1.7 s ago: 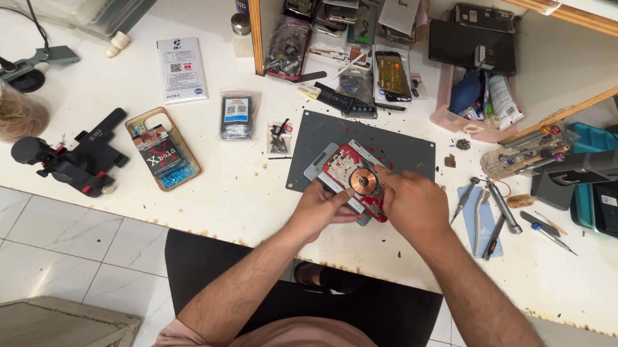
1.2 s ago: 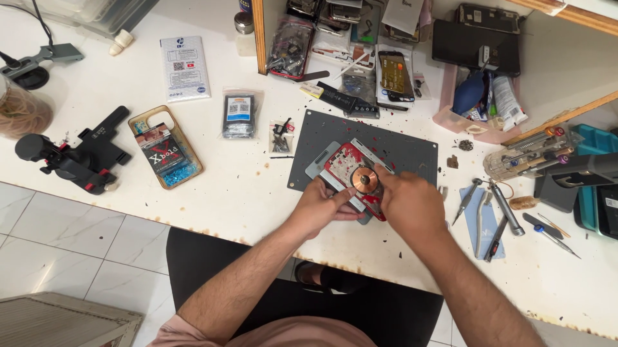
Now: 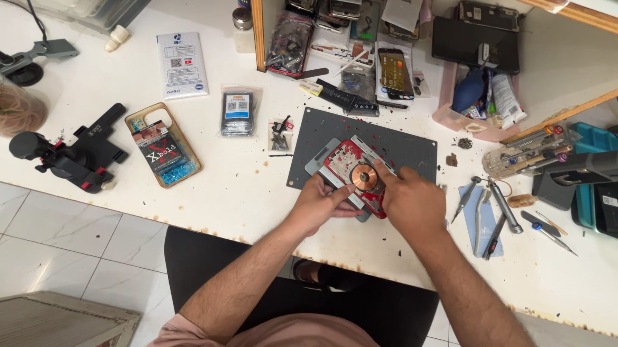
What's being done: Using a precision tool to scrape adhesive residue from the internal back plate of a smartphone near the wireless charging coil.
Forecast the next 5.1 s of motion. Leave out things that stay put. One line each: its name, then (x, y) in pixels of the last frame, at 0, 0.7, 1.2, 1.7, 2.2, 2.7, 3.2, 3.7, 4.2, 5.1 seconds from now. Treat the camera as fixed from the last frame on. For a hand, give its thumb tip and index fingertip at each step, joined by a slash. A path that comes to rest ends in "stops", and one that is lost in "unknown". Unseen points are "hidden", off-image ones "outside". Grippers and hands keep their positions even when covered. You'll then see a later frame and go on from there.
metal precision scraper knife: (373, 161) (373, 161) (374, 161) (375, 161) (374, 160) (374, 159) (373, 159) (375, 159) (394, 154) (390, 172)
left hand: (352, 186)/(344, 182) (352, 186)/(344, 181) (354, 186)/(345, 182) (355, 184)/(345, 178) (355, 185)/(346, 180) (354, 183)/(345, 180) (353, 184)/(346, 180) (348, 182)/(330, 176) (345, 178)/(331, 171) (339, 163)/(329, 152)
right hand: (394, 185)/(379, 166) (392, 181)/(381, 167) (392, 178)/(381, 164) (393, 179)/(384, 166) (386, 191)/(377, 168) (384, 189)/(374, 167) (392, 174)/(381, 164) (388, 170)/(384, 160) (404, 167)/(400, 155) (404, 187)/(397, 175)

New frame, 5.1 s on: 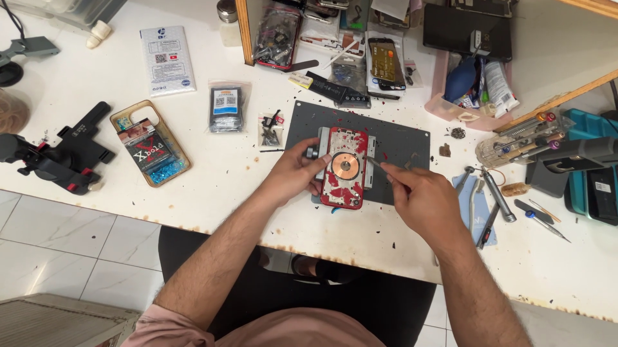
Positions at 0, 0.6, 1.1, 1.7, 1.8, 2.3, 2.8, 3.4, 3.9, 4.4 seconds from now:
right hand: (395, 179)/(387, 167) (395, 178)/(382, 163) (391, 175)/(380, 162) (393, 174)/(389, 174) (393, 174)/(392, 168) (394, 175)/(383, 163) (394, 177)/(383, 162) (396, 176)/(380, 160) (397, 166)/(386, 156) (395, 172)/(387, 164)

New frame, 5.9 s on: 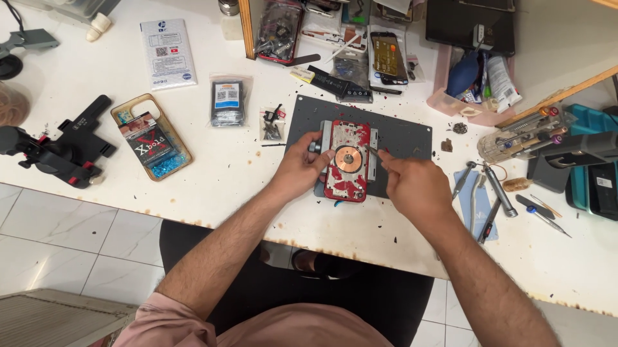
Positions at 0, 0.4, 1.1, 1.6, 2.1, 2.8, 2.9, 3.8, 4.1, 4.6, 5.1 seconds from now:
metal precision scraper knife: (378, 152) (387, 161) (377, 148) (378, 151) (387, 160) (384, 146) (383, 148) (378, 147) (387, 155) (377, 146) (376, 149)
right hand: (395, 168)/(386, 160) (394, 179)/(379, 157) (396, 161)/(387, 154) (397, 166)/(384, 154) (395, 174)/(380, 153) (401, 157)/(394, 146) (400, 161)/(392, 150) (401, 160)/(388, 151) stops

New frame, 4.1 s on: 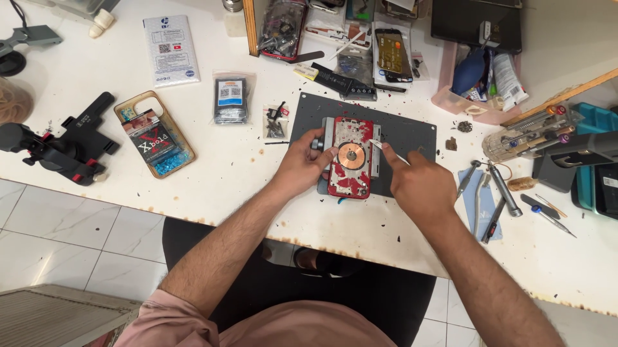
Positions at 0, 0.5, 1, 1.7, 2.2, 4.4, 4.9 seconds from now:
metal precision scraper knife: (392, 153) (382, 144) (381, 147) (379, 146) (377, 148) (446, 206) (444, 210)
right hand: (403, 168)/(389, 152) (400, 160)/(391, 151) (400, 162)/(390, 152) (398, 159)/(387, 149) (394, 163)/(387, 153) (440, 218)/(449, 204) (437, 219)/(447, 204)

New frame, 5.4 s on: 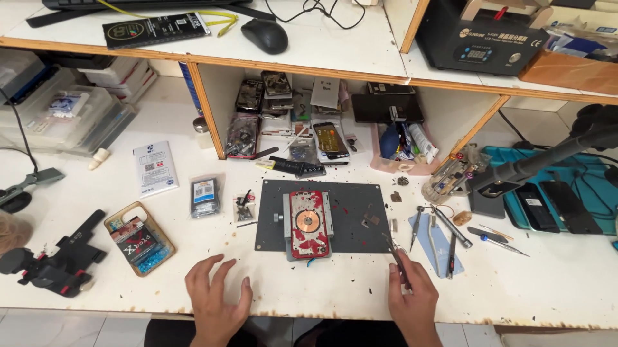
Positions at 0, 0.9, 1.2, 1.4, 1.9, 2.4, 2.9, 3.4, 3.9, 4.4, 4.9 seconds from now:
metal precision scraper knife: (397, 260) (386, 261) (387, 261) (386, 261) (373, 240) (339, 220) (330, 211) stops
left hand: (244, 277)/(234, 263) (243, 269)/(226, 252) (244, 269)/(226, 252) (244, 268)/(226, 251) (265, 245)/(255, 226) (287, 210)/(285, 212) (291, 215)/(285, 207) (292, 214)/(286, 205) (292, 214)/(287, 204) (291, 217)/(291, 210) (291, 216)/(292, 212)
right hand: (394, 269)/(397, 252) (386, 268)/(388, 255) (387, 268)/(389, 255) (387, 268)/(388, 256) (376, 253)/(374, 238) (344, 228)/(340, 217) (344, 224)/(338, 216) (343, 234)/(335, 218) stops

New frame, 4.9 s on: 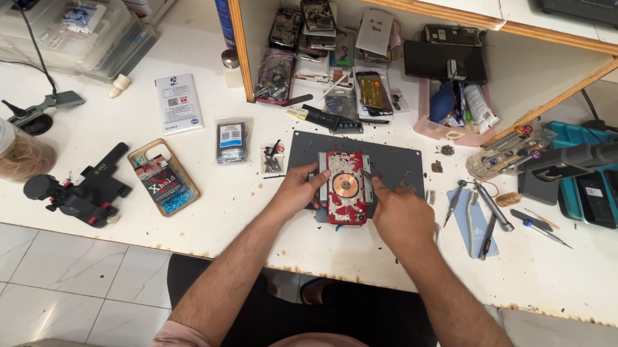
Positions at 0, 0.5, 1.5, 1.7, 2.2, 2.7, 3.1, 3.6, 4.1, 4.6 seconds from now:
left hand: (324, 174)/(324, 169) (325, 175)/(327, 169) (328, 173)/(325, 166) (327, 172)/(325, 166) (328, 173)/(329, 169) (327, 173)/(328, 167) (329, 173)/(329, 166) (324, 172)/(314, 157) (326, 177)/(327, 175) (327, 178)/(327, 178)
right hand: (384, 198)/(377, 183) (381, 192)/(373, 178) (382, 204)/(373, 185) (383, 202)/(373, 182) (387, 201)/(374, 181) (385, 199)/(373, 179) (388, 187)/(377, 174) (388, 186)/(379, 176) (377, 200)/(369, 178) (379, 198)/(368, 175)

